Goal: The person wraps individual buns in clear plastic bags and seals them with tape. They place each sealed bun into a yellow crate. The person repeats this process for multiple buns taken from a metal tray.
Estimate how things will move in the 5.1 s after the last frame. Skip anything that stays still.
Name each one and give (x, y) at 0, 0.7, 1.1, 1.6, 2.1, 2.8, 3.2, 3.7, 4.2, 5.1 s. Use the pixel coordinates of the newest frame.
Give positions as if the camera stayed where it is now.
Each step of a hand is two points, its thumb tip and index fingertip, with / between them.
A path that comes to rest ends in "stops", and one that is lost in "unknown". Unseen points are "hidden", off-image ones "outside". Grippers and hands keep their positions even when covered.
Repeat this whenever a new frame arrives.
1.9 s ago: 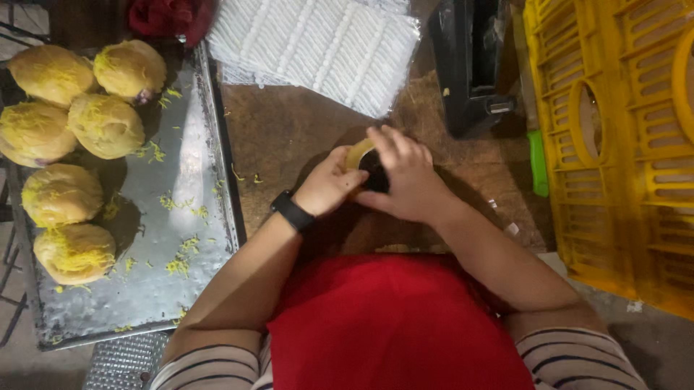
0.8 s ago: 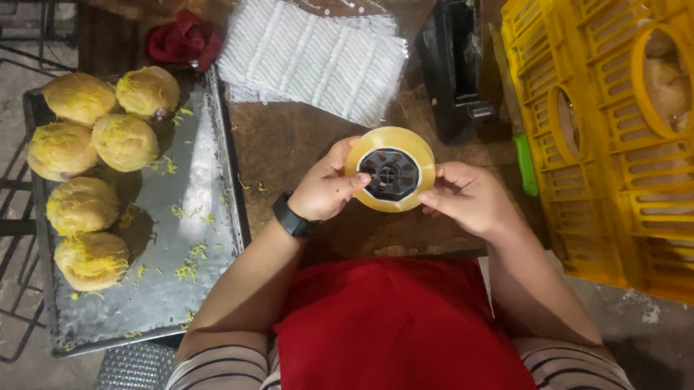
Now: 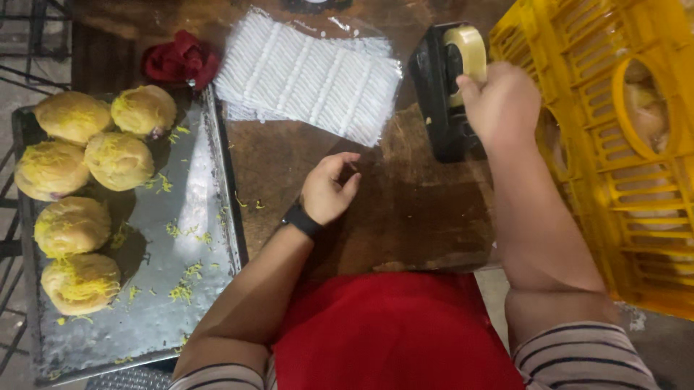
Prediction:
roll of clear tape with black core: (464, 63) (462, 73) (463, 74) (466, 83) (466, 88) (466, 94) (457, 75) stops
left hand: (357, 176)/(355, 156) (356, 178)/(354, 155) (358, 179)/(356, 157) (357, 178)/(355, 156) (431, 200)/(418, 152) (458, 171)/(455, 139) (454, 172)/(460, 134) (372, 140)/(371, 113) (368, 123)/(365, 120) (351, 109)/(349, 108)
right hand: (460, 81)/(483, 91) (474, 98)/(485, 101) (476, 112)/(476, 97) (479, 107)/(483, 104) (481, 98)/(485, 96) (501, 167)/(506, 161) (472, 187)/(471, 184) (509, 225)/(510, 222) (491, 228)/(499, 216) (442, 155)/(446, 150)

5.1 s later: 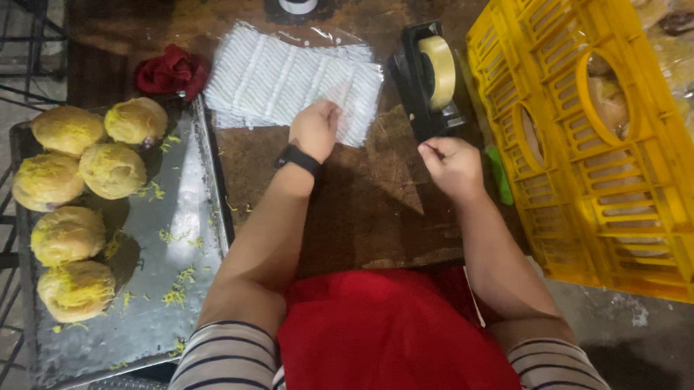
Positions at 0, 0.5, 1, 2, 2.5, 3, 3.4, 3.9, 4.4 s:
clear printed plastic wrapper: (304, 83) (308, 105) (297, 206) (301, 216) (296, 191) (302, 185) (304, 191) (309, 207) (322, 204)
bun topped with grated cheese: (76, 290) (76, 290) (76, 290) (276, 199) (310, 208) (319, 210) (320, 207) (315, 205) (321, 206)
left hand: (336, 113)/(334, 112) (318, 133)/(327, 123) (115, 241)/(123, 243) (257, 230)/(238, 207) (287, 239)/(285, 221) (286, 234)/(275, 215) (327, 245)/(324, 210) (319, 235)/(321, 206) (308, 220)/(314, 204)
right hand: (421, 151)/(425, 146) (388, 180)/(392, 151) (358, 252)/(347, 248) (345, 284)/(342, 277) (316, 195)/(322, 188) (323, 192)/(333, 189) (304, 164)/(301, 151) (318, 188)/(299, 181) (330, 243)/(321, 222)

